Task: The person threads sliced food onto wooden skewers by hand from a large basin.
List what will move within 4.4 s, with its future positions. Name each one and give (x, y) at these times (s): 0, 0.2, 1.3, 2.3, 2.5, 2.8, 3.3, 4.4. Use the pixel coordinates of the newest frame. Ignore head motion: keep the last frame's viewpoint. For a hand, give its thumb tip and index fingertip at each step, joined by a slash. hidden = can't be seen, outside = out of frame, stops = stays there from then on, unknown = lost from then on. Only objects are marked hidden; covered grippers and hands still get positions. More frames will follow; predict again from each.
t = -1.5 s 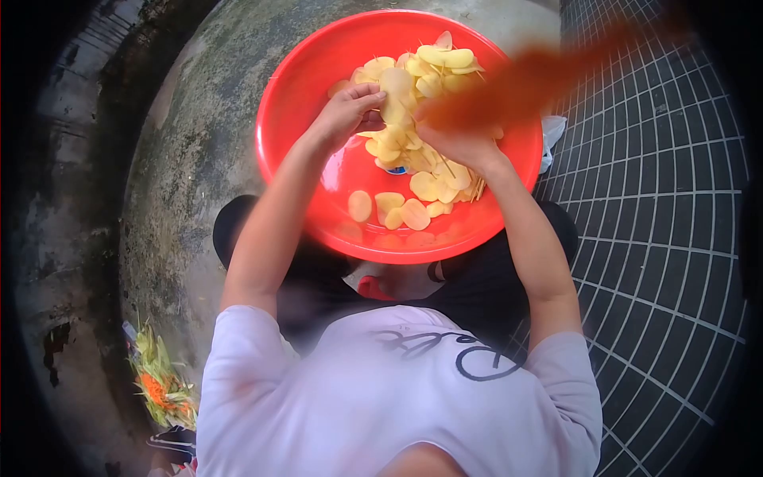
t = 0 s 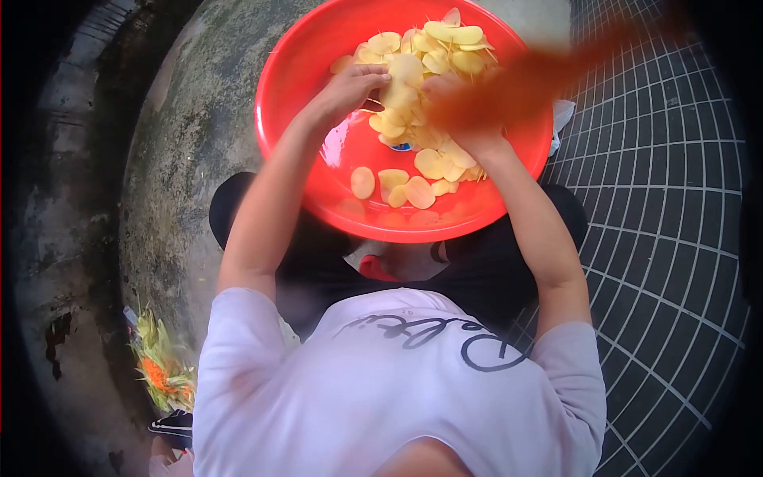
oval yellow potato slice: (398, 94) (398, 95) (398, 91) (400, 89) (401, 89) (403, 91) (424, 96) (410, 62)
oval yellow potato slice: (405, 69) (405, 69) (406, 66) (409, 63) (410, 63) (412, 65) (435, 70) (437, 44)
left hand: (390, 76)/(399, 79) (388, 77)/(398, 81) (390, 71)/(399, 79) (394, 69)/(401, 73) (394, 69)/(401, 73) (397, 73)/(405, 79) (416, 77)/(424, 81) (386, 54)/(381, 44)
right hand: (431, 93)/(428, 90) (432, 92)/(430, 91) (435, 87)/(428, 83) (446, 86)/(431, 78) (443, 86)/(431, 80) (438, 86)/(434, 81) (450, 83)/(451, 82) (448, 72)/(451, 67)

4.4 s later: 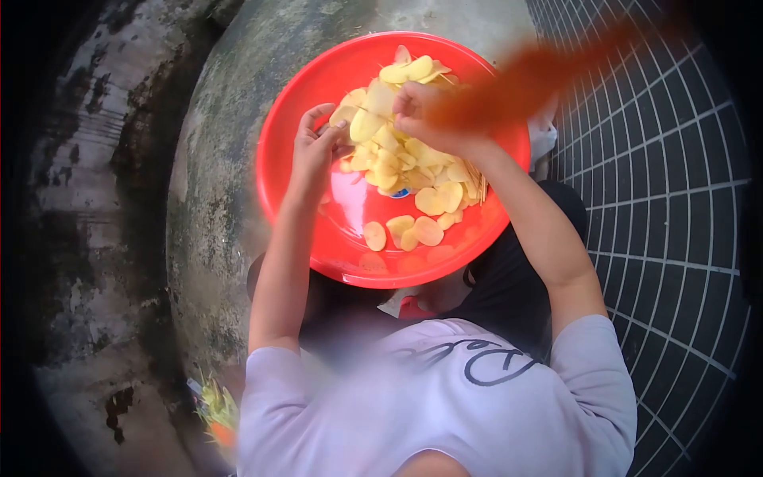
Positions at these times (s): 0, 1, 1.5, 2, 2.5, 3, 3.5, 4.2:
thin wooden skewer: (379, 116) (365, 125) (369, 131) (369, 133) (371, 140) (357, 126) (366, 134) (369, 133)
oval yellow potato slice: (365, 124) (344, 124) (346, 131) (347, 138) (344, 137) (330, 126) (342, 140) (352, 130)
oval yellow potato slice: (381, 98) (375, 110) (375, 117) (376, 117) (381, 127) (370, 115) (367, 111) (375, 107)
left hand: (344, 123)/(339, 114) (331, 117)/(339, 109) (336, 126)/(344, 113) (349, 130)/(352, 121) (345, 127)/(344, 116) (327, 125)/(323, 114) (343, 120)/(356, 121) (345, 119)/(356, 115)
right hand: (400, 120)/(402, 113) (402, 122)/(394, 120) (398, 129)/(392, 126) (395, 133)/(391, 130) (392, 149)/(390, 143) (384, 136)/(378, 133) stops

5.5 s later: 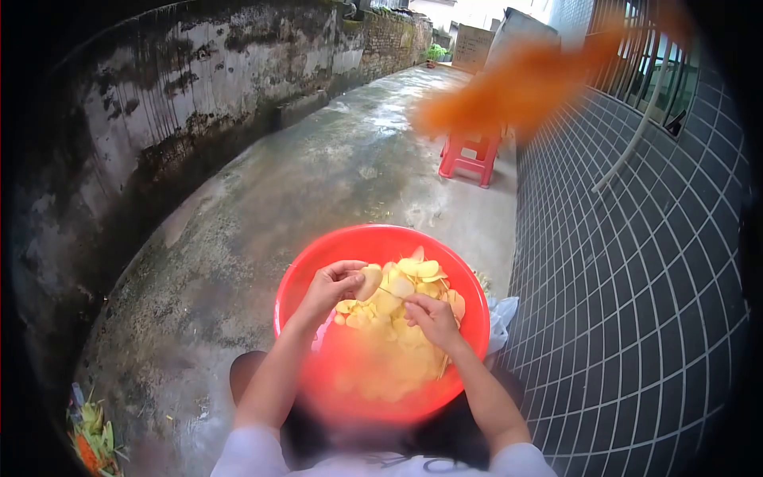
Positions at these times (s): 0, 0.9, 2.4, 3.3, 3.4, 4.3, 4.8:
round yellow potato slice: hidden hidden (398, 367) (400, 375) (399, 378) (399, 357) (383, 294)
left hand: (360, 274)/(365, 267) (375, 292)/(374, 272) (383, 322)/(379, 309) (392, 375)/(397, 365) (393, 381)/(395, 371) (395, 354)/(399, 346) (374, 287)/(378, 280)
right hand: (409, 306)/(404, 302) (406, 310)/(407, 305) (446, 286)/(441, 292) (447, 340)/(449, 339) (441, 342)/(442, 339) (431, 338)/(431, 339) (422, 325)/(418, 318)

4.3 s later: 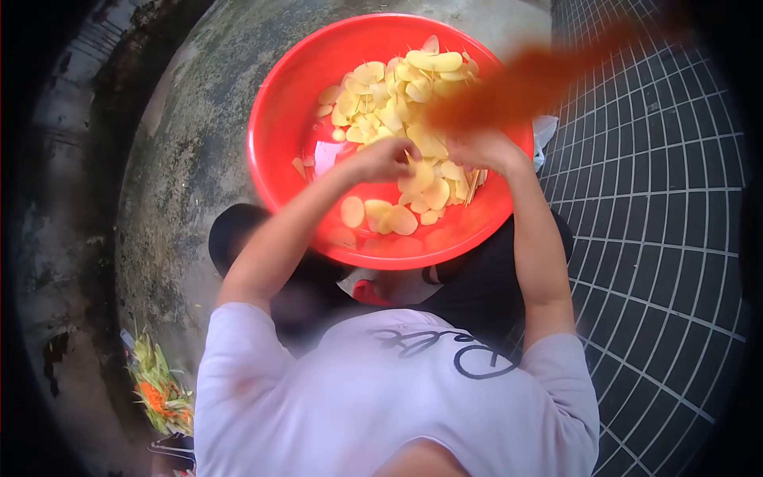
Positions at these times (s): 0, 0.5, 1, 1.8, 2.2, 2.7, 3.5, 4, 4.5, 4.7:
thin wooden skewer: hidden (420, 119) (405, 112) (402, 106) (398, 103) (394, 104) (399, 100) (403, 100) (417, 109) (427, 111)
round yellow potato slice: (415, 178) (380, 90) (366, 82) (366, 84) (366, 88) (365, 90) (379, 92) (384, 95) (401, 105) (414, 110)
left hand: (411, 174)/(415, 162) (368, 84)/(375, 74) (356, 76)/(361, 66) (359, 76)/(363, 68) (361, 81)/(364, 73) (359, 82)/(362, 75) (363, 87)/(374, 80) (366, 87)/(379, 81) (385, 100)/(395, 94) (395, 108)/(400, 107)
right hand: (457, 152)/(457, 154) (444, 133)/(437, 123) (444, 131)/(435, 121) (447, 128)/(438, 117) (444, 126)/(435, 117) (439, 124)/(432, 114) (450, 111)/(443, 103) (444, 114)/(440, 106) (444, 121)/(439, 116) (455, 119)/(453, 115)

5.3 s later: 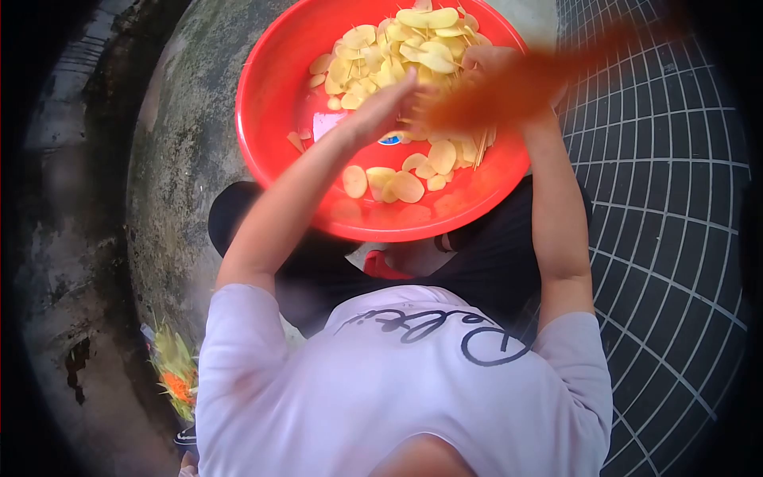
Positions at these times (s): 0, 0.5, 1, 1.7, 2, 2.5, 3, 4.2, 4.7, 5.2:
round yellow potato slice: (416, 84) (424, 98) (419, 67) (410, 61) (412, 62) (404, 64) (394, 65) (393, 63) (390, 61) (387, 55)
oval yellow potato slice: (442, 156) (443, 157) (380, 61) (357, 47) (360, 43) (353, 39) (350, 38) (353, 36) (357, 40) (358, 31)
left hand: (423, 80)/(432, 95) (431, 154)/(436, 138) (366, 61)/(374, 46) (343, 46)/(350, 25) (347, 44)/(352, 21) (348, 40)/(352, 20) (344, 35)/(339, 21) (350, 36)/(350, 22) (350, 38)/(352, 28) (349, 30)/(355, 28)
right hand: (474, 71)/(471, 68) (452, 82)/(450, 76) (465, 69)/(460, 64) (454, 63)/(452, 58) (459, 64)/(456, 60) (445, 70)/(443, 67) (432, 80)/(431, 77) (424, 83)/(426, 76) (422, 79)/(425, 74) (424, 72)/(427, 67)

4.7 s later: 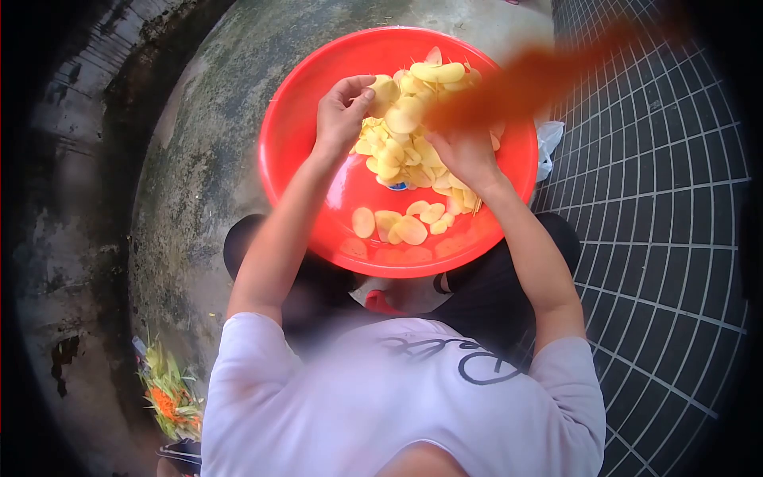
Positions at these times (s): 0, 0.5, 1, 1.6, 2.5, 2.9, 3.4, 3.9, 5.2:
thin wooden skewer: (401, 109) (398, 103) (399, 94) (398, 93) (396, 92) (396, 91) (401, 94) hidden hidden
round yellow potato slice: (405, 114) (403, 108) (409, 99) (407, 111) (410, 104) (412, 106) (413, 106) (410, 106) (413, 114)
oval yellow potato slice: (381, 95) (384, 88) (387, 85) (397, 100) (369, 77) (369, 76) (378, 77) (386, 86) (386, 93)
left hand: (372, 90)/(373, 80) (372, 83)/(377, 81) (388, 94)/(383, 85) (392, 102)/(400, 86) (358, 77)/(358, 69) (359, 75)/(358, 67) (370, 79)/(368, 68) (368, 79)/(374, 76) (372, 86)/(387, 89)
right hand: (432, 132)/(435, 128) (434, 126)/(437, 122) (437, 120)/(441, 115) (439, 114)/(443, 109) (443, 118)/(442, 110) (444, 118)/(443, 114) (444, 119)/(444, 118) (443, 116)/(444, 111) (449, 111)/(450, 103)

